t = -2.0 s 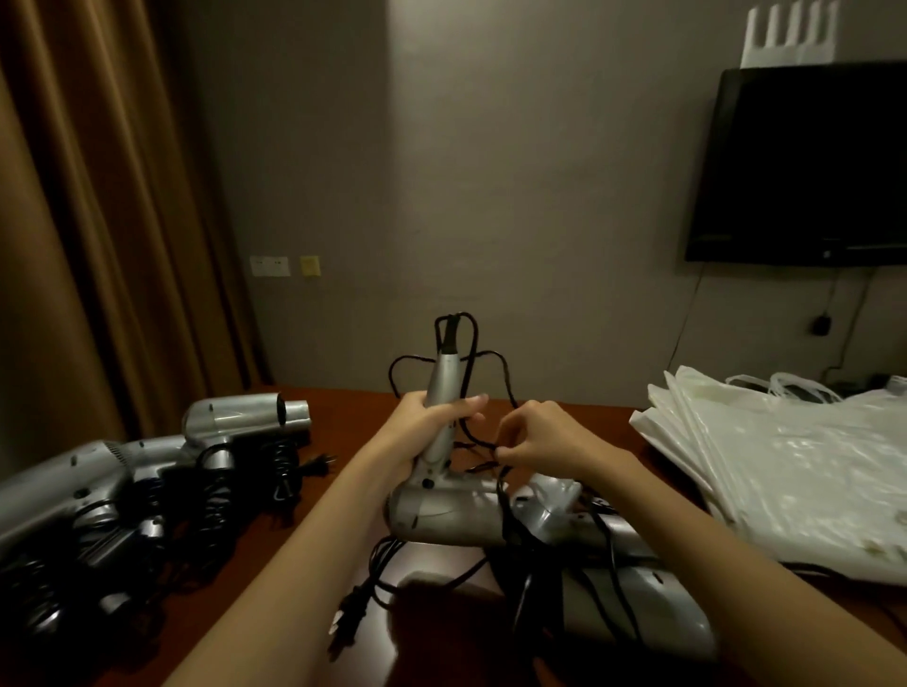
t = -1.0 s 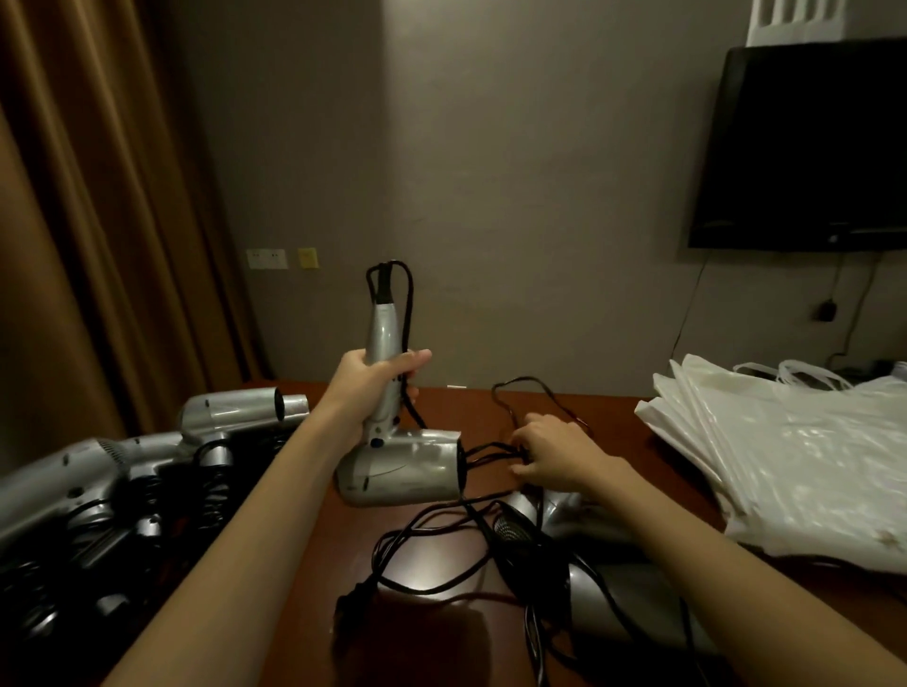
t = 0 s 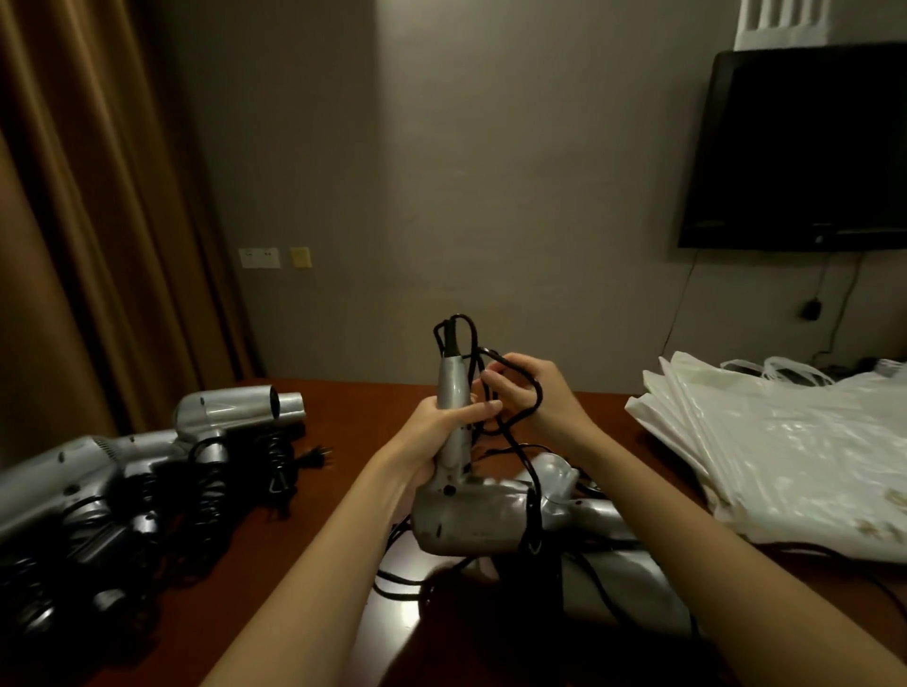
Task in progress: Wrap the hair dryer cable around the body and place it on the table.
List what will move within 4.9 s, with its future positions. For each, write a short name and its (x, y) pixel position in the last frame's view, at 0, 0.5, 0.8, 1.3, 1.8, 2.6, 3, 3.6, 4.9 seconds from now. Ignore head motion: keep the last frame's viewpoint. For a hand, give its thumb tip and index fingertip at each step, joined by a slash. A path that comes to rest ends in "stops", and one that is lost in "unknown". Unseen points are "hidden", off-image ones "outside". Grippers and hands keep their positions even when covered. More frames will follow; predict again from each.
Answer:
silver hair dryer with black cord: (456, 484) (422, 473) (402, 455) (420, 478) (465, 472) (464, 457) (491, 473) (499, 475) (468, 433)
left hand: (503, 411)/(495, 406) (456, 395)/(426, 405) (425, 376)/(387, 385) (476, 387)/(447, 384) (529, 407)/(446, 367) (484, 385)/(423, 374) (528, 390)/(492, 373) (522, 387)/(508, 374) (513, 356)/(490, 347)
right hand: (481, 372)/(478, 379) (463, 467)/(484, 452) (462, 568)/(505, 560) (495, 344)/(493, 366) (545, 334)/(538, 335) (622, 574)/(618, 573) (596, 381)/(588, 394) (512, 299)/(498, 304) (617, 369)/(620, 347)

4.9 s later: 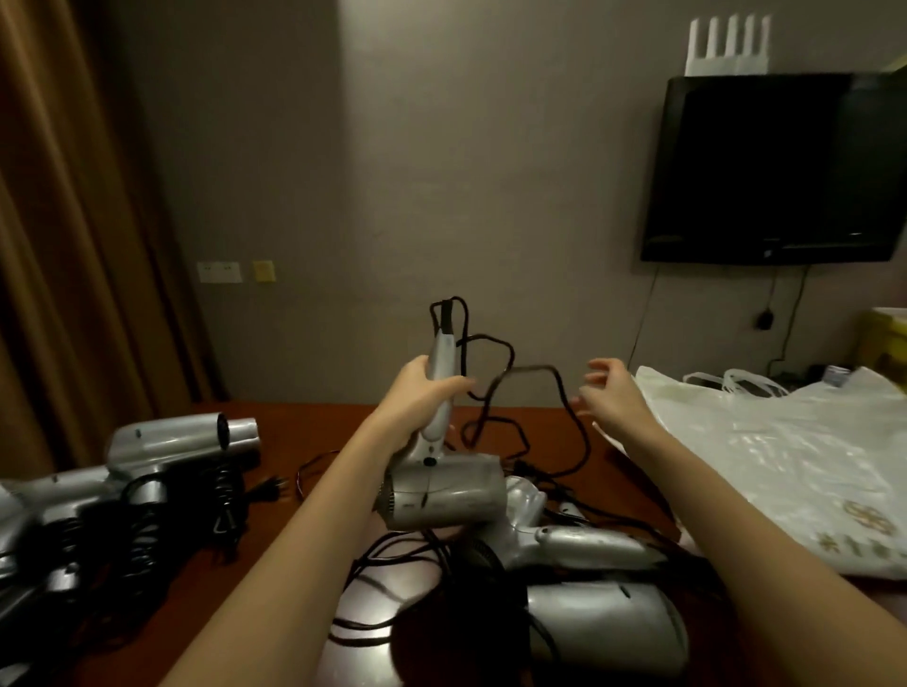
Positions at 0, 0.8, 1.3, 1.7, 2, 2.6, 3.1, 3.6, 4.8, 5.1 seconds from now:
silver hair dryer with black cord: (431, 460) (416, 493) (452, 452) (407, 460) (387, 456) (437, 484) (435, 483) (408, 463) (436, 476) (460, 510)
left hand: (476, 378)/(453, 368) (501, 469)/(485, 434) (416, 456)/(435, 459) (363, 452)/(407, 463) (337, 455)/(388, 455) (392, 460)/(433, 475) (396, 452)/(425, 466) (362, 455)/(397, 453) (391, 458)/(437, 471) (438, 477)/(447, 480)
right hand: (582, 388)/(585, 365) (502, 410)/(501, 421) (568, 404)/(570, 413) (538, 434)/(519, 434) (534, 460)/(513, 478) (527, 504)/(504, 487) (566, 440)/(551, 434) (552, 464)/(529, 451) (552, 516)/(557, 517) (565, 450)/(589, 490)

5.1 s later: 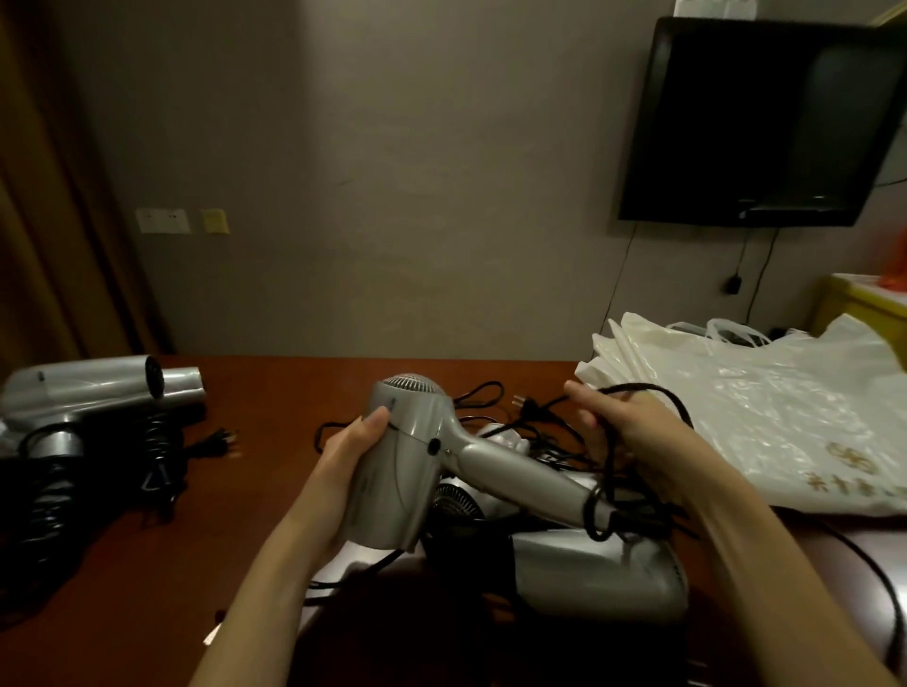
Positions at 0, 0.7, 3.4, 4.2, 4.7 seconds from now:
silver hair dryer with black cord: (437, 452) (375, 398) (335, 396) (378, 402) (383, 425)
left hand: (411, 414)/(421, 420) (325, 380)/(338, 385) (275, 386)/(326, 393) (331, 377)/(380, 399) (346, 386)/(362, 401)
right hand: (556, 385)/(584, 426) (546, 378)/(533, 381) (476, 384)/(430, 413) (507, 418)/(493, 419) (529, 381)/(516, 379)

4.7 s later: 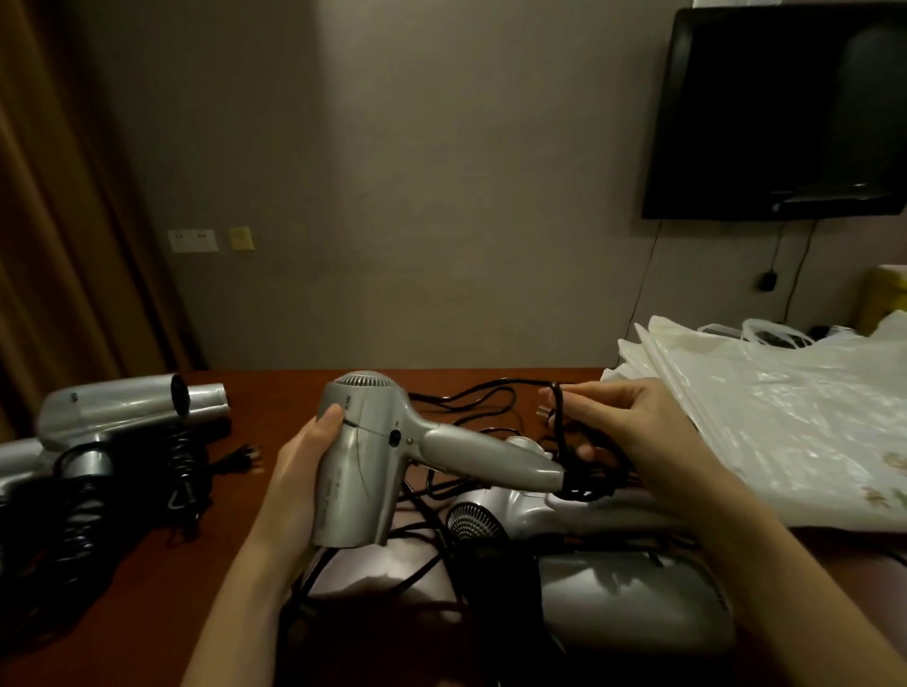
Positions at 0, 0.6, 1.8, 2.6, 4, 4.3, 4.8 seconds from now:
silver hair dryer with black cord: (401, 442) (373, 417) (407, 438) (373, 395) (375, 419) (390, 431) (351, 409)
left hand: (362, 403)/(380, 417) (313, 390)/(341, 399) (350, 402)/(409, 417) (310, 383)/(345, 384) (308, 403)/(374, 416) (330, 409)/(367, 413) (287, 396)/(345, 398)
right hand: (551, 394)/(537, 392) (594, 387)/(579, 393) (593, 412)/(628, 444) (618, 317)/(575, 337) (515, 402)/(553, 418) (517, 357)/(539, 390) (477, 424)/(509, 474)

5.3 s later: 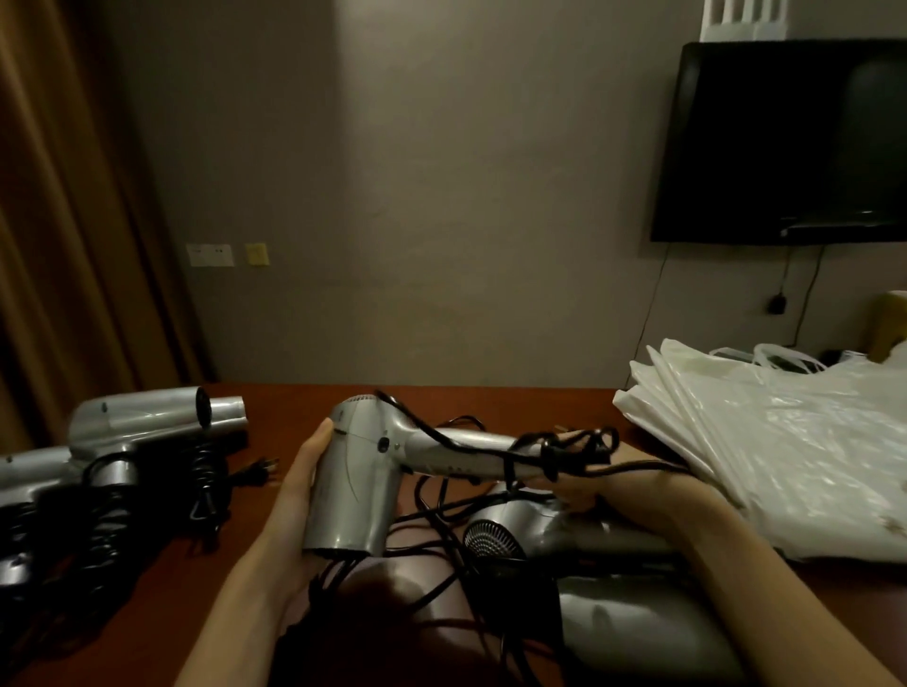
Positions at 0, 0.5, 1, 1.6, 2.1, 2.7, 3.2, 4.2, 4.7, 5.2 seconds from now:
silver hair dryer with black cord: (391, 450) (409, 459) (387, 441) (396, 439) (383, 424) (412, 451) (437, 467) (361, 420) (399, 421) (435, 457)
left hand: (335, 428)/(384, 442) (359, 427)/(387, 432) (333, 426)/(354, 404) (342, 423)/(349, 384) (326, 402)/(345, 396) (354, 427)/(407, 448) (392, 429)/(405, 416) (286, 415)/(322, 406) (334, 418)/(393, 419) (381, 430)/(423, 440)
right hand: (518, 491)/(522, 491) (530, 418)/(533, 446) (536, 418)/(519, 445) (579, 410)/(550, 412) (532, 465)/(498, 426) (551, 483)/(580, 495) (532, 432)/(564, 463) (505, 448)/(479, 462) (519, 468)/(513, 477) (568, 465)/(566, 477)

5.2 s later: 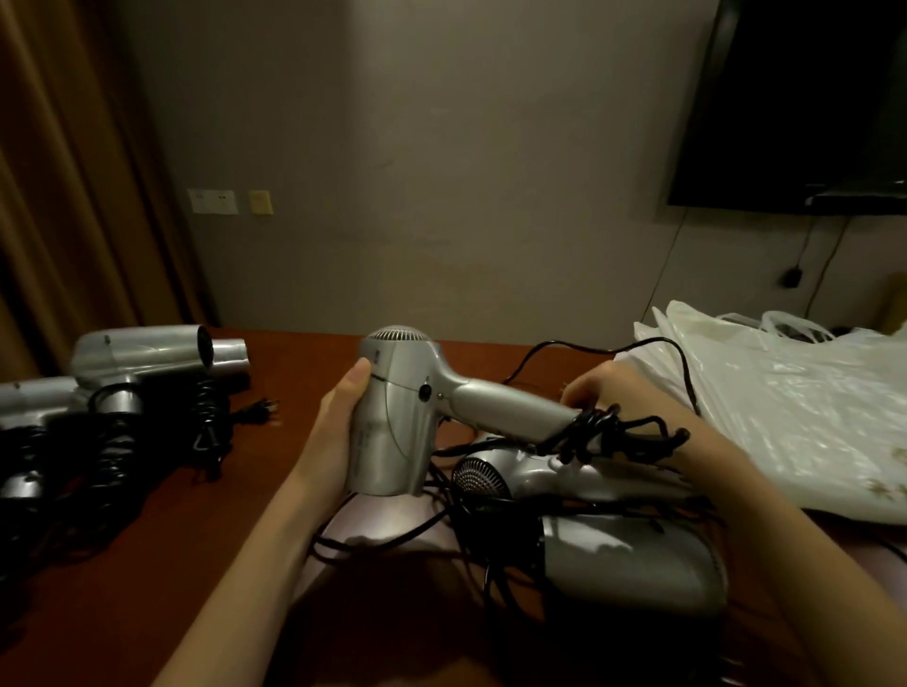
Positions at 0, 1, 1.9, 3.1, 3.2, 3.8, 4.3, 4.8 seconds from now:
silver hair dryer with black cord: (431, 399) (388, 372) (446, 421) (388, 371) (389, 366) (430, 401) (447, 413) (423, 387)
left hand: (378, 368)/(421, 384) (329, 345)/(343, 345) (398, 373)/(427, 388) (327, 351)/(345, 341) (321, 348)/(349, 342) (373, 366)/(424, 381) (390, 367)/(422, 377) (373, 359)/(378, 336)
right hand: (563, 417)/(559, 426) (493, 409)/(469, 398) (579, 441)/(574, 455) (505, 400)/(496, 419) (502, 402)/(503, 432) (559, 421)/(582, 441) (558, 391)/(573, 423) (556, 372)/(530, 376)

